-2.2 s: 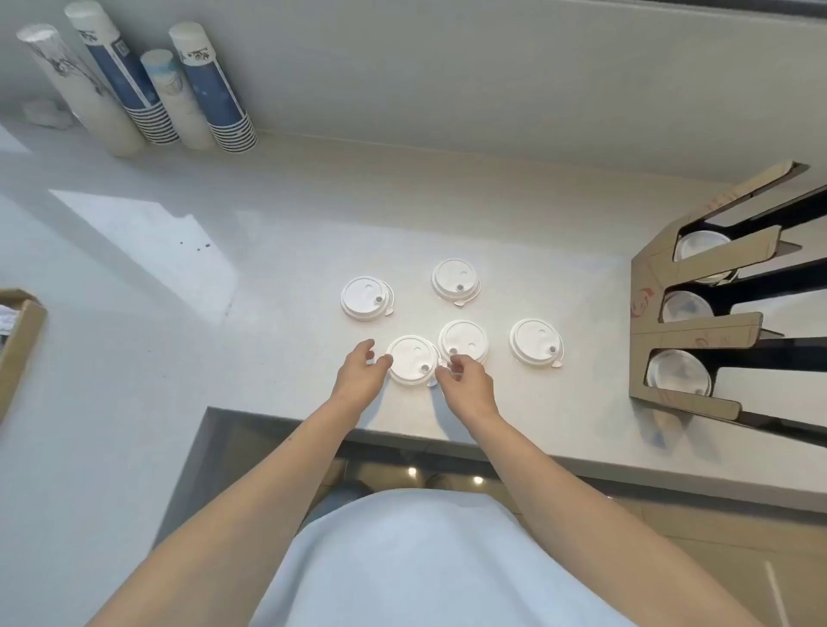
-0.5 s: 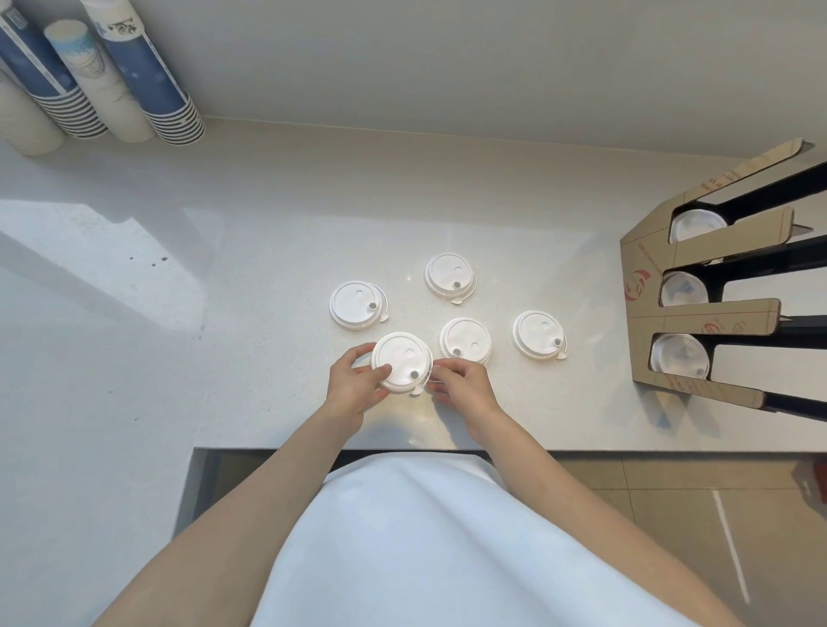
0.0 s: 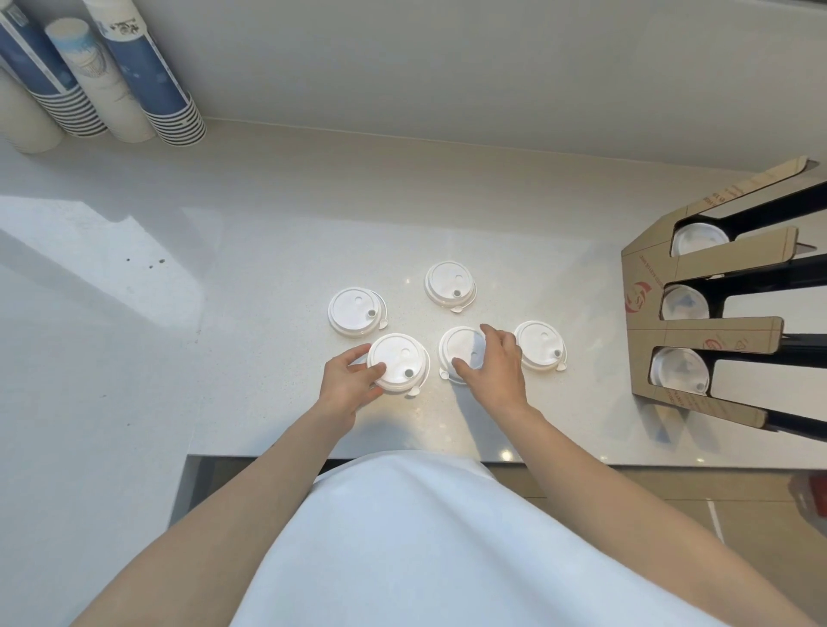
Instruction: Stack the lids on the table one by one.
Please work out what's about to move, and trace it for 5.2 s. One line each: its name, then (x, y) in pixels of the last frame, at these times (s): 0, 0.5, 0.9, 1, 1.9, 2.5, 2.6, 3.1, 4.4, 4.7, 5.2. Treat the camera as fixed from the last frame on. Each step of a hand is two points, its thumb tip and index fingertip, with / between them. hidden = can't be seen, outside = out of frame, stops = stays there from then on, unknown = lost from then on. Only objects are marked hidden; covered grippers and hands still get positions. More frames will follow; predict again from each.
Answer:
white plastic cup lid: (398, 363) (396, 356) (396, 347) (394, 341) hidden hidden hidden hidden hidden hidden hidden
white plastic cup lid: (461, 352) (461, 349) (445, 333) (435, 331) (421, 322) (425, 321) (427, 320) (434, 325) (416, 318) (415, 317) (411, 313)
white plastic cup lid: (540, 345) (540, 345) (540, 345) (540, 345) (540, 345) (540, 345) (540, 345) (540, 345) (520, 336) (494, 312) (446, 311)
left hand: (384, 371)/(370, 353) (381, 361)/(374, 350) (380, 351)/(379, 338) (382, 344)/(380, 332) (387, 310)/(401, 310) (408, 328)/(404, 305) (410, 329)/(405, 304) (408, 333)/(407, 319) (392, 328)/(388, 319) (392, 328)/(386, 318) (395, 323)/(394, 314)
right hand: (457, 359)/(482, 328) (451, 365)/(476, 335) (441, 355)/(452, 322) (435, 355)/(442, 326) (429, 352)/(427, 316) (445, 324)/(439, 310) (447, 324)/(443, 310) (456, 328)/(454, 312) (507, 349)/(532, 316) (473, 325)/(497, 292) (426, 327)/(447, 300)

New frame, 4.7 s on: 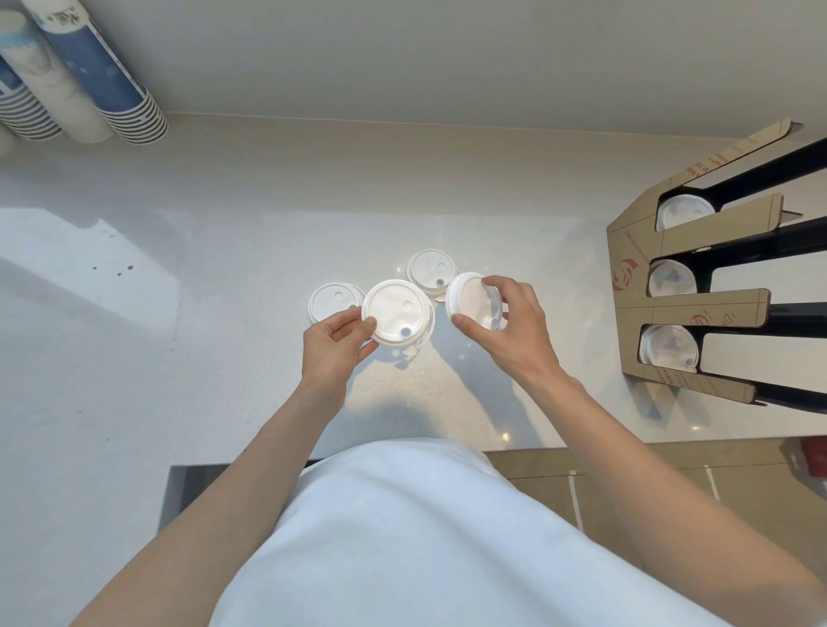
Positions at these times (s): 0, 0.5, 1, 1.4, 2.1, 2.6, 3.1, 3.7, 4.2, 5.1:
white plastic cup lid: (474, 303) (423, 305) (408, 308) (400, 308) (392, 306) (365, 309) (296, 329) (253, 340) (251, 340) (288, 320)
left hand: (371, 325)/(365, 314) (374, 320)/(372, 310) (374, 320)/(371, 307) (376, 311)/(373, 300) (363, 311)/(359, 303) (346, 320)/(339, 306) (284, 344)/(278, 333) (239, 353)/(231, 346) (239, 354)/(228, 346) (288, 330)/(278, 317)
right hand: (454, 317)/(478, 281) (404, 322)/(425, 293) (432, 302)/(429, 283) (426, 304)/(428, 285) (416, 306)/(421, 288) (391, 306)/(396, 288) (359, 303)/(365, 282) (332, 331)/(342, 291) (334, 329)/(348, 288) (333, 338)/(336, 292)

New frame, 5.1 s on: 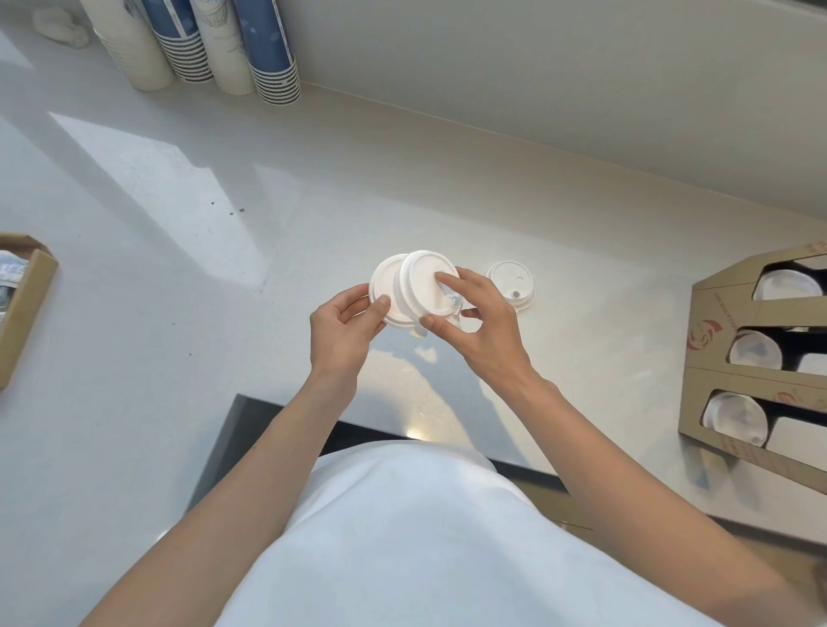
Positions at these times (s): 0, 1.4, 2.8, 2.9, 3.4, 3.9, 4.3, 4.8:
white plastic cup lid: (430, 284) (436, 301) (463, 295) (463, 296) (470, 290) (466, 272) (471, 267) (473, 267)
left hand: (384, 299)/(375, 285) (412, 308)/(419, 295) (429, 308)/(421, 283) (431, 308)/(417, 282) (435, 303)/(428, 288) (426, 291)/(418, 279) (428, 289)/(421, 278) (431, 289)/(424, 276)
right hand: (425, 316)/(437, 275) (471, 294)/(469, 281) (480, 307)/(492, 292) (481, 308)/(494, 292) (481, 300)/(496, 283) (499, 297)/(525, 270) (491, 298)/(523, 265) (499, 295)/(525, 267)

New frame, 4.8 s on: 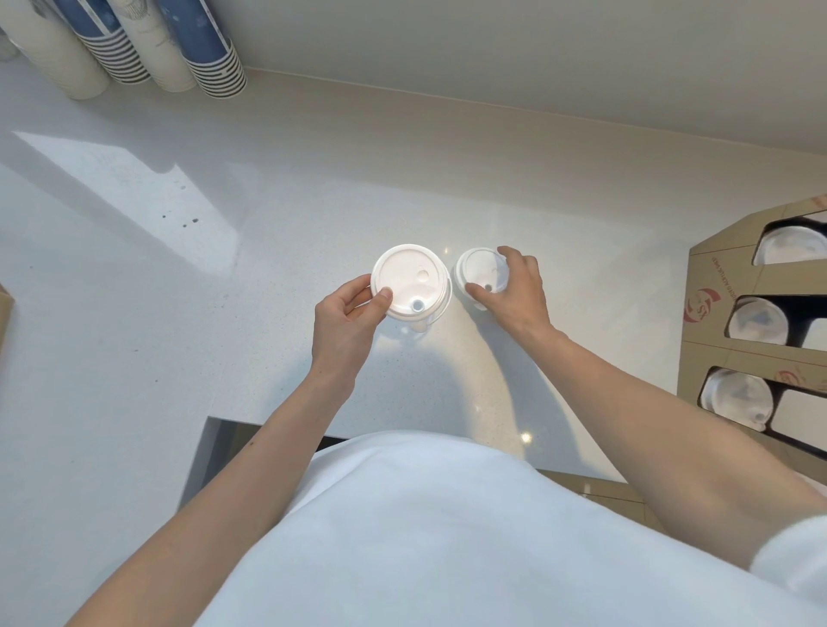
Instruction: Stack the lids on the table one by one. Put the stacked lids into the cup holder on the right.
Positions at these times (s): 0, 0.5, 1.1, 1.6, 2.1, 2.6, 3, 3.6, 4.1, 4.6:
white plastic cup lid: (482, 273) (481, 263) (427, 282) (398, 282) (369, 313) (519, 438) outside outside outside outside
left hand: (387, 294)/(381, 279) (390, 300)/(385, 286) (387, 288)/(378, 256) (374, 291)/(372, 250) (372, 306)/(377, 264) (468, 371)/(478, 319) (654, 484)/(655, 426) outside outside outside
right hand: (472, 286)/(499, 251) (472, 281)/(498, 244) (447, 288)/(452, 269) (447, 273)/(464, 243) (438, 298)/(453, 273) (553, 374)/(573, 343) (759, 502)/(805, 475) outside outside outside

